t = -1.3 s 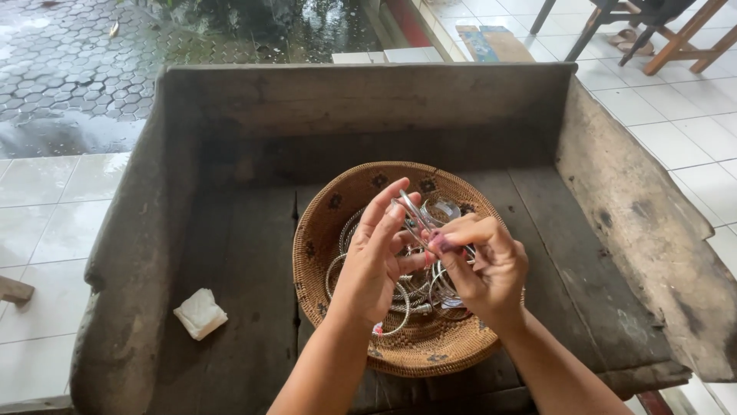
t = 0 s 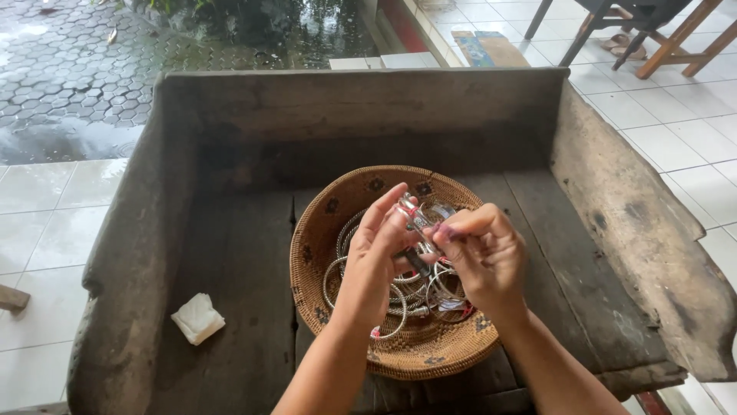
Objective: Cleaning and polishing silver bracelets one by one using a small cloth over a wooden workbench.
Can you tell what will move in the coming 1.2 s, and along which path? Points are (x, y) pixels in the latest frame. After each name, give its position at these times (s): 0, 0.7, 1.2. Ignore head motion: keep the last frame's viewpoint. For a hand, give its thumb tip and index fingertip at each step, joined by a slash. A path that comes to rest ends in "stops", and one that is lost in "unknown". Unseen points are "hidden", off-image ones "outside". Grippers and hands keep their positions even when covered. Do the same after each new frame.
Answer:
small purple polishing cloth: (444, 233) (461, 221) (454, 232)
left hand: (401, 216)/(402, 186) (446, 249)/(449, 203) (456, 261)/(407, 187)
right hand: (435, 236)/(445, 235) (452, 227)/(459, 228) (452, 239)/(454, 239)

